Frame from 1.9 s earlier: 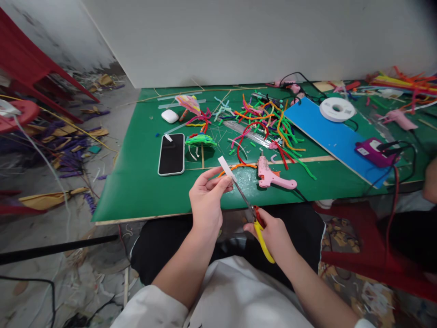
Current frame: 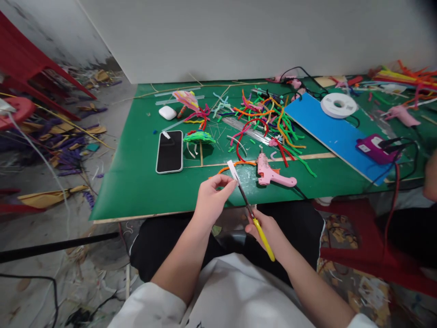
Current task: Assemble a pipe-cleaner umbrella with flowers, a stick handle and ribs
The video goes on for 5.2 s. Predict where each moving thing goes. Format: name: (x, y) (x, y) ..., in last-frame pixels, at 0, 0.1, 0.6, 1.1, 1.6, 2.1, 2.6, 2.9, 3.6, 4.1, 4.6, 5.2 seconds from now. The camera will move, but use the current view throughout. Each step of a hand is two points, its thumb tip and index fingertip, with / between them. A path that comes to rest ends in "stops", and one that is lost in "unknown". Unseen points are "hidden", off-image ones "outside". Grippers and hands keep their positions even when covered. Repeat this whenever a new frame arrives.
white plastic strip: (233, 171) (233, 172) (233, 172) (231, 171) (229, 173) (231, 175) (231, 175) (230, 175) (230, 179) stops
left hand: (236, 181)/(235, 186) (237, 181)/(235, 186) (237, 180)/(235, 186) (233, 177)/(232, 182) (232, 178)/(231, 183) (235, 180)/(233, 185) (234, 181)/(232, 185) (232, 177)/(230, 182) (228, 171)/(227, 177) stops
right hand: (241, 224)/(248, 223) (243, 222)/(248, 225) (244, 220)/(249, 228) (243, 220)/(250, 228) (243, 225)/(248, 225) (242, 222)/(250, 225) (243, 219)/(250, 229) (243, 219)/(249, 226) (243, 222)/(250, 226) (243, 224)/(250, 229) (241, 223)/(250, 233) (242, 223)/(255, 233)

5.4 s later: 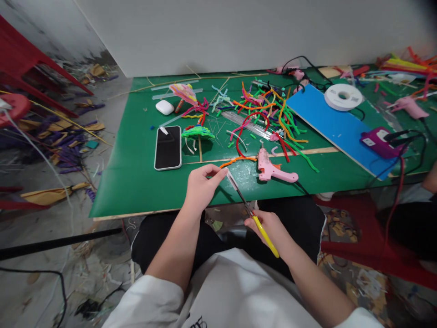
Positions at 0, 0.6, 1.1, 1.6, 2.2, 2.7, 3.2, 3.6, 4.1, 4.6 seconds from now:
red and yellow scissors: (254, 217) (254, 216) (253, 215) (253, 217) (253, 215) (250, 208) (247, 205) (245, 206) (309, 168) (313, 158)
white plastic strip: (230, 179) (230, 178) (229, 176) (232, 179) (233, 179) (230, 175) (229, 179) (216, 174) (211, 173) (213, 171)
left hand: (228, 170)/(225, 176) (229, 169)/(227, 174) (230, 173)/(228, 176) (232, 176)/(229, 181) (233, 176)/(231, 181) (230, 171)/(227, 176) (231, 174)/(227, 178) (217, 168)/(213, 172) stops
right hand: (242, 218)/(254, 229) (243, 218)/(252, 228) (243, 216)/(252, 224) (242, 219)/(251, 227) (243, 215)/(251, 226) (239, 209)/(245, 221) (236, 203)/(247, 223) (242, 205)/(245, 223) (298, 171)/(305, 171) (310, 161)/(319, 154)

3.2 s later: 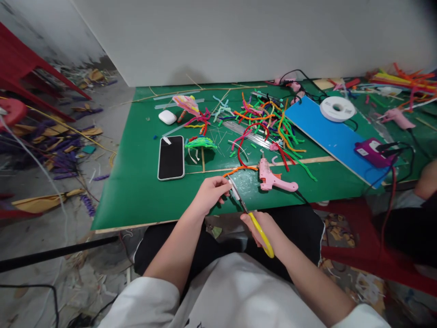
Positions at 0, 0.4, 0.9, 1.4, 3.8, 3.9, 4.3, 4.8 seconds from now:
red and yellow scissors: (251, 216) (249, 217) (309, 179) (312, 167) (308, 171) stops
pink hot glue gun: (272, 180) (272, 180) (272, 180) (272, 180) hidden (247, 194) (275, 176) (285, 183)
white plastic strip: (233, 190) (220, 185) (215, 183) (216, 182) (191, 180) (188, 179) (190, 181) (160, 158)
left hand: (234, 185)/(231, 189) (221, 179)/(217, 183) (217, 181)/(215, 183) (218, 180)/(216, 181) (183, 184)/(187, 177) (181, 184)/(184, 177) (183, 183)/(184, 181) (162, 159)/(162, 160)
right hand: (239, 213)/(250, 233) (246, 216)/(248, 233) (299, 181)/(304, 181) (309, 170)/(317, 163) unknown

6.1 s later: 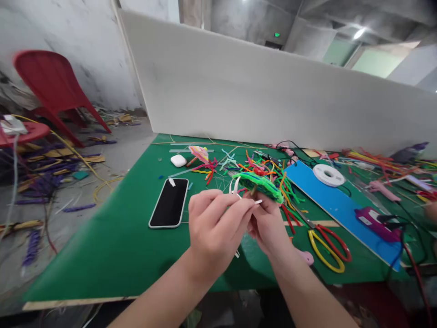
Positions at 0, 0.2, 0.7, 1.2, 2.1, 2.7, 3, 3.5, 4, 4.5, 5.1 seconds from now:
green pipe-cleaner umbrella: (260, 186) (260, 191) (256, 196) (256, 197) (254, 197) (252, 197) (253, 197) (251, 197) (251, 197) (251, 197) (258, 192)
white plastic strip: (257, 202) (256, 204) (254, 204) (248, 202) (246, 205) (242, 200) (243, 200) (241, 199) hidden hidden (248, 198)
left hand: (246, 205)/(251, 203) (247, 207)/(251, 206) (243, 208)/(250, 205) (241, 206)/(245, 205) (243, 207)/(242, 209) (242, 207)/(245, 207) (242, 207)/(243, 207) (239, 205)/(241, 207) (241, 203)/(243, 204) stops
right hand: (244, 196)/(243, 204) (246, 202)/(243, 210) (243, 205)/(242, 220) (243, 206)/(241, 218) unknown

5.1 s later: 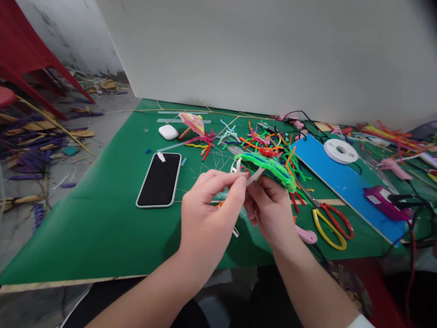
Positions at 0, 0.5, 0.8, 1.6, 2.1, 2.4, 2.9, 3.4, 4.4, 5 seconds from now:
green pipe-cleaner umbrella: (266, 169) (265, 169) (262, 171) (263, 172) (266, 171) (276, 167) (268, 168) (259, 171) (255, 172) (267, 168)
white plastic strip: (255, 176) (254, 178) (250, 179) (245, 178) (249, 177) (258, 177) (251, 178) (243, 177) (240, 178) (249, 175)
left hand: (242, 182)/(250, 181) (249, 184)/(252, 195) (247, 184)/(253, 194) (241, 182)/(248, 184) (245, 183)/(251, 186) (250, 187)/(254, 190) (251, 185)/(248, 177) (238, 180)/(240, 177) (234, 181)/(238, 179) (245, 183)/(244, 176)
right hand: (246, 180)/(245, 195) (247, 180)/(247, 196) (242, 181)/(248, 197) (244, 184)/(247, 199) (246, 181)/(248, 196) (255, 176)/(255, 189) (249, 178)/(252, 191) (242, 181)/(246, 194) (239, 181)/(239, 193) (249, 178)/(249, 190)

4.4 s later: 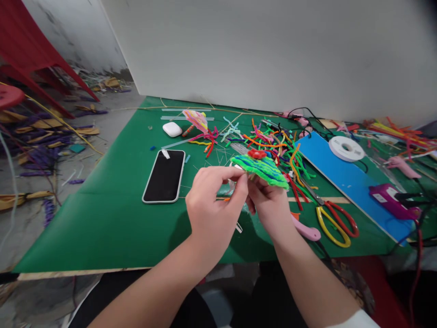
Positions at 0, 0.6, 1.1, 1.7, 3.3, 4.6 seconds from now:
green pipe-cleaner umbrella: (259, 169) (271, 165) (286, 161) (309, 157) (291, 164) (297, 160)
white plastic strip: (244, 174) (253, 172) (265, 176) (304, 189) (284, 192) (287, 189)
left hand: (239, 177)/(243, 175) (249, 180)/(248, 172) (261, 192)/(262, 189) (253, 194)/(261, 187) (251, 184)/(246, 215) (259, 193)/(253, 200)
right hand: (243, 178)/(243, 189) (253, 174)/(253, 187) (266, 169)/(262, 178) (287, 166)/(278, 175) (269, 171)/(270, 191) (277, 168)/(265, 169)

